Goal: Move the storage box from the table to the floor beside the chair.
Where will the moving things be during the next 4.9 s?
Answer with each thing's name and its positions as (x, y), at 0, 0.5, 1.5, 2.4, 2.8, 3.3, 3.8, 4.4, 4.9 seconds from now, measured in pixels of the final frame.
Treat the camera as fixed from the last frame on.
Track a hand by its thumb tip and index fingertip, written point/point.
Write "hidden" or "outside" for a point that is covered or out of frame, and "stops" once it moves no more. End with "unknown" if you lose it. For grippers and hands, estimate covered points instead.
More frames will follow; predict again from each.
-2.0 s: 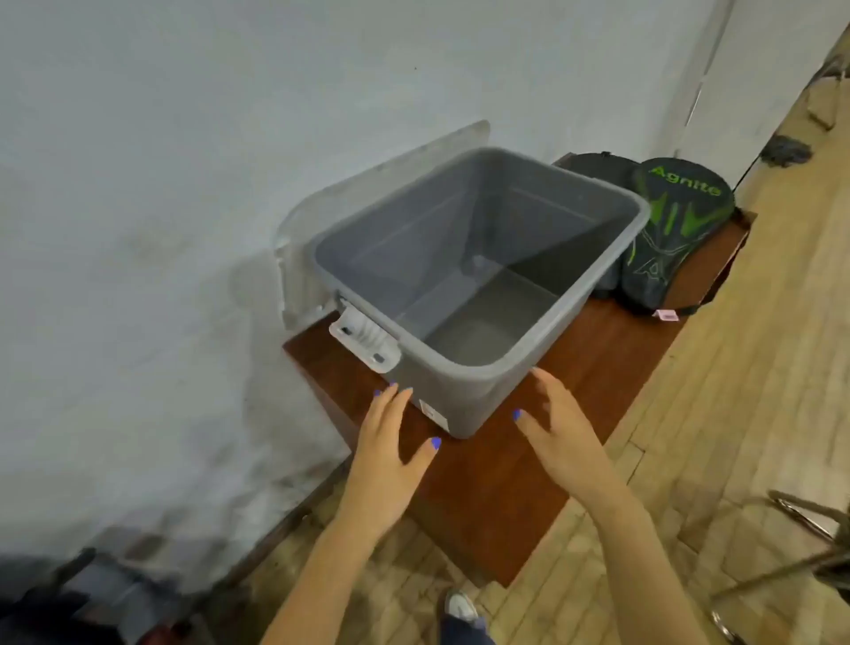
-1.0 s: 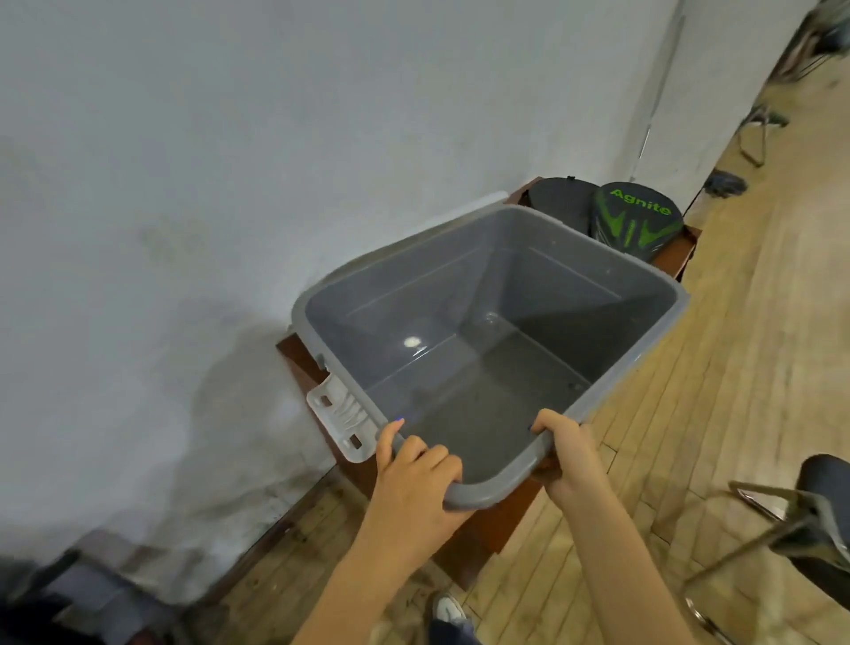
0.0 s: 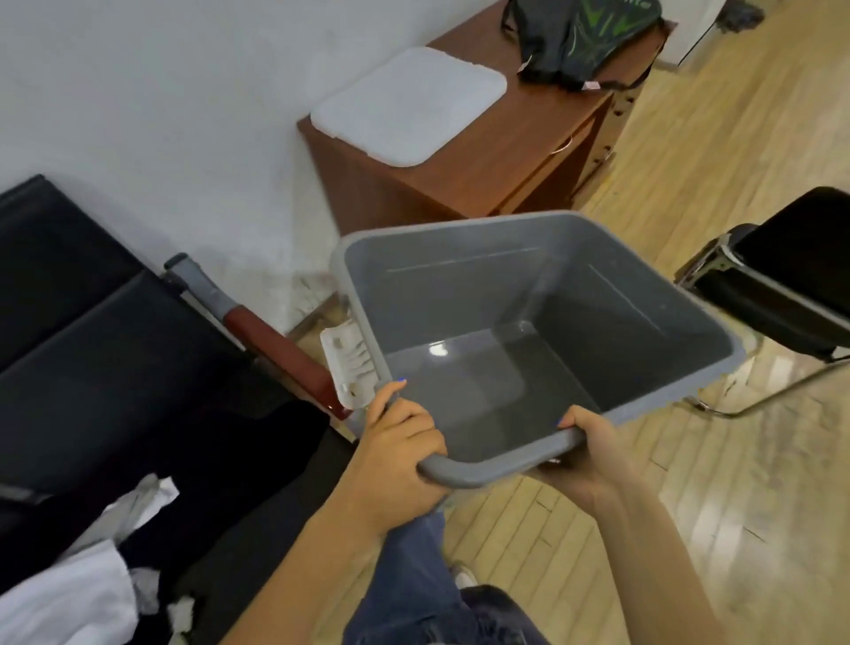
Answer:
gray plastic storage box: (521, 346) (514, 579) outside outside outside outside outside outside outside
left hand: (443, 451)/(433, 460) outside outside outside outside outside outside outside outside
right hand: (546, 428)/(556, 421) (566, 623)/(554, 644) outside outside outside outside outside outside outside

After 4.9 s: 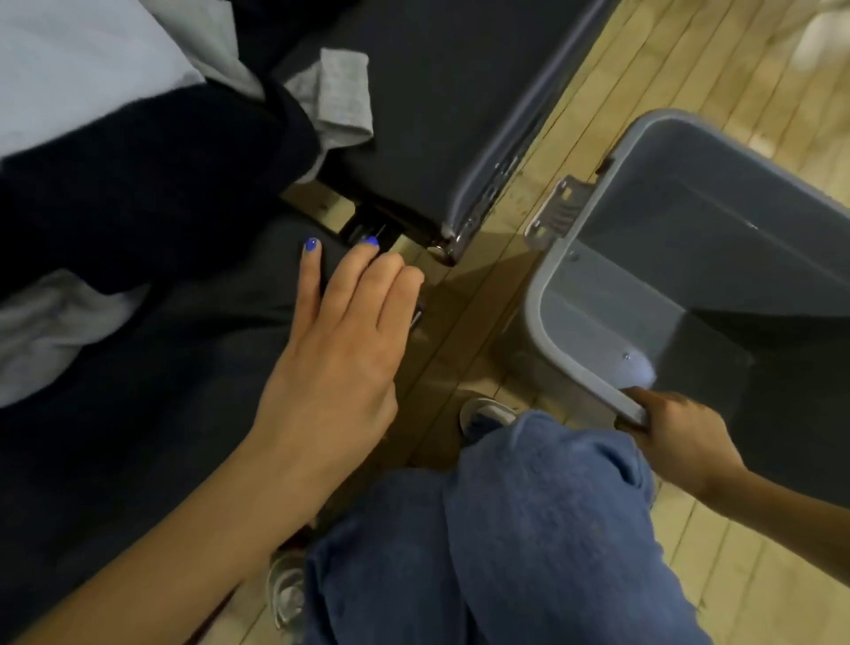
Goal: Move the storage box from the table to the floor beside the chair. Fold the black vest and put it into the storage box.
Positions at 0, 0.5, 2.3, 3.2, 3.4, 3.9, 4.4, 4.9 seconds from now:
gray plastic storage box: (704, 313) (829, 414) (719, 514) (719, 514) (719, 514) hidden hidden hidden
pile of white, gray and black clothes: (120, 133) (120, 133) (120, 133) (120, 133) (120, 133) (120, 133) outside outside
left hand: (357, 357)/(407, 279) (395, 343)/(413, 268) outside/(12, 642) outside outside outside outside unknown
right hand: (622, 415)/(609, 400) (621, 403)/(617, 394) (602, 445)/(640, 360) unknown

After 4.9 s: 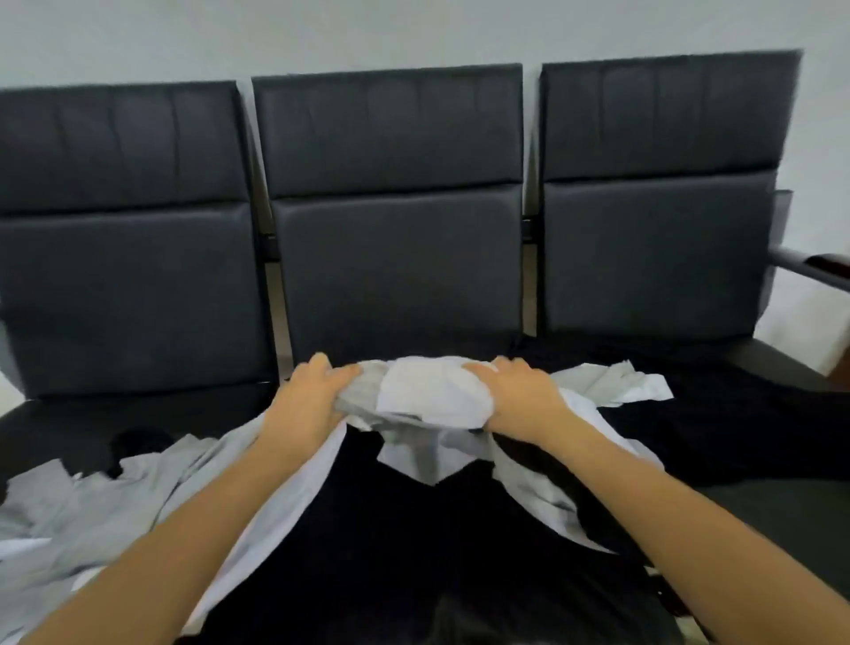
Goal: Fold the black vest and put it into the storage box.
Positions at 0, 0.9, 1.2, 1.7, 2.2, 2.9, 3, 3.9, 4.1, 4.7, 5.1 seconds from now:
pile of white, gray and black clothes: (425, 406) (634, 416) (614, 420) (600, 401) (600, 401) (589, 398) (592, 396) (627, 375) (629, 377) (605, 400) (602, 398)
black vest: hidden hidden hidden (342, 405) (342, 405) (342, 405) (342, 405) (342, 405) (342, 405) (342, 405) (370, 446)
left hand: (358, 400)/(367, 366) (643, 387)/(623, 324) (585, 446)/(576, 390) (401, 581)/(389, 515) (381, 555)/(383, 533) (399, 518)/(396, 521) (400, 521)/(395, 520) (415, 513)/(405, 518) (414, 511)/(404, 518) (394, 517)/(392, 513) (373, 534)/(366, 469)
right hand: (468, 410)/(461, 361) (675, 420)/(735, 392) (677, 413)/(739, 392) (617, 470)/(645, 460) (409, 539)/(428, 498) (475, 461)/(481, 424) (488, 449)/(493, 434) (615, 402)/(619, 387) (608, 403)/(623, 381) (429, 448)/(401, 384) (453, 452)/(442, 427)

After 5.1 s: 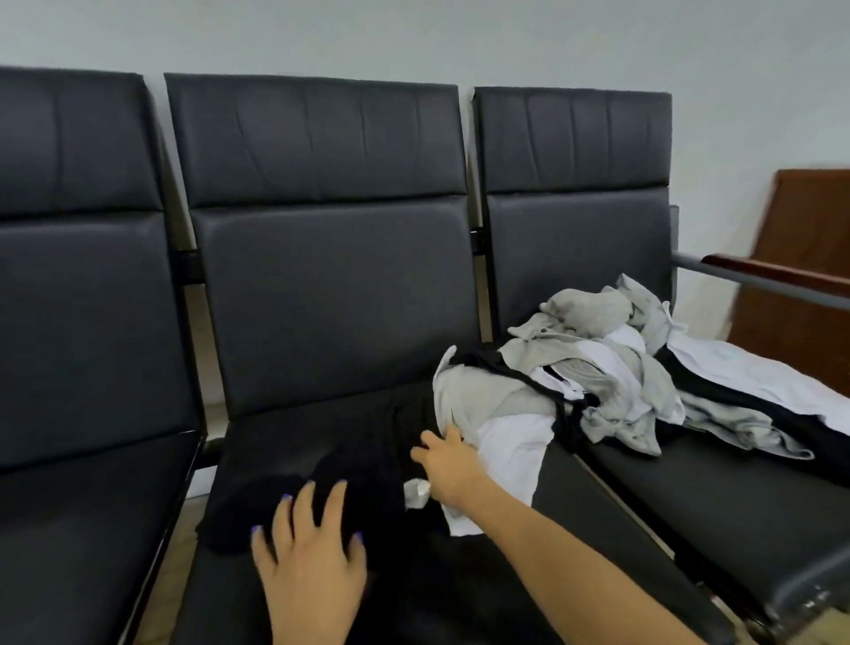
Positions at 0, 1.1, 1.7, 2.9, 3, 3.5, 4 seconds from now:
pile of white, gray and black clothes: (591, 386) (760, 329) (687, 367) (663, 380) stops
black vest: (339, 485) (743, 264) (676, 385) (565, 151) (493, 246) (391, 514) (413, 537)
left hand: (361, 594)/(342, 513) (659, 304)/(660, 304) (587, 419)/(594, 377) (382, 290)/(380, 278) (337, 312)/(341, 304) (403, 635)/(356, 590) (304, 556)/(346, 572)
right hand: (436, 476)/(418, 450) (829, 238)/(824, 210) (719, 448)/(730, 372) outside (530, 28)/(523, 36) (396, 529)/(406, 516) (485, 461)/(488, 457)

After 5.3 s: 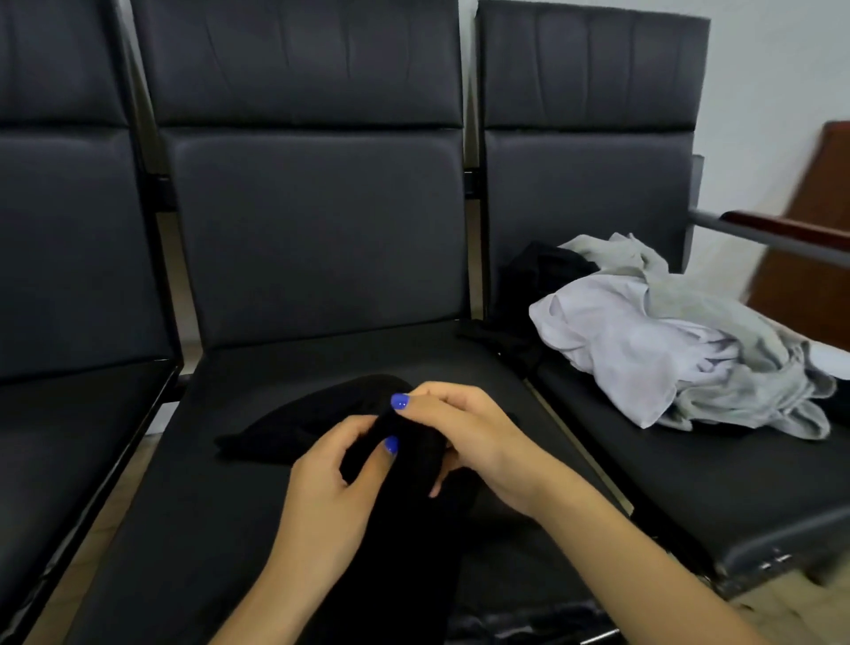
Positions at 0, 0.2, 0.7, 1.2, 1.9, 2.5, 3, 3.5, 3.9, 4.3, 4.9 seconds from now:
black vest: (398, 479) (402, 501) (391, 504) (398, 506) (386, 494) (396, 474) (377, 497) (380, 506) (386, 502) (385, 507) (382, 514)
left hand: (401, 432)/(413, 418) (406, 443)/(411, 424) (378, 435)/(398, 439) (428, 455)/(421, 422) (329, 419)/(366, 426) (227, 406)/(268, 384) (212, 414)/(205, 379) (236, 429)/(220, 367) (250, 419)/(267, 397) (269, 436)/(271, 407) (259, 438)/(270, 406)
right hand: (388, 402)/(386, 429) (403, 409)/(395, 420) (416, 426)/(409, 434) (409, 410)/(409, 430) (426, 459)/(417, 423) (473, 408)/(487, 408) (481, 408)/(487, 420) (489, 399)/(459, 384) (482, 416)/(456, 381) (478, 426)/(437, 394) (475, 416)/(454, 374)

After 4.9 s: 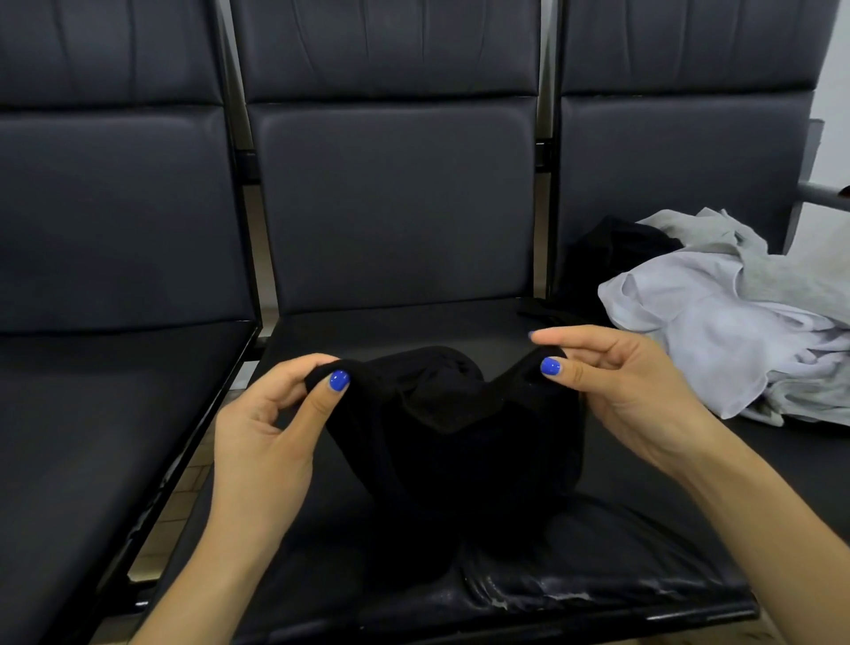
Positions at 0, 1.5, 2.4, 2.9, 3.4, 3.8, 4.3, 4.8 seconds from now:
black vest: (454, 459) hidden hidden (422, 553) (410, 475) (415, 445) (412, 408) (410, 423)

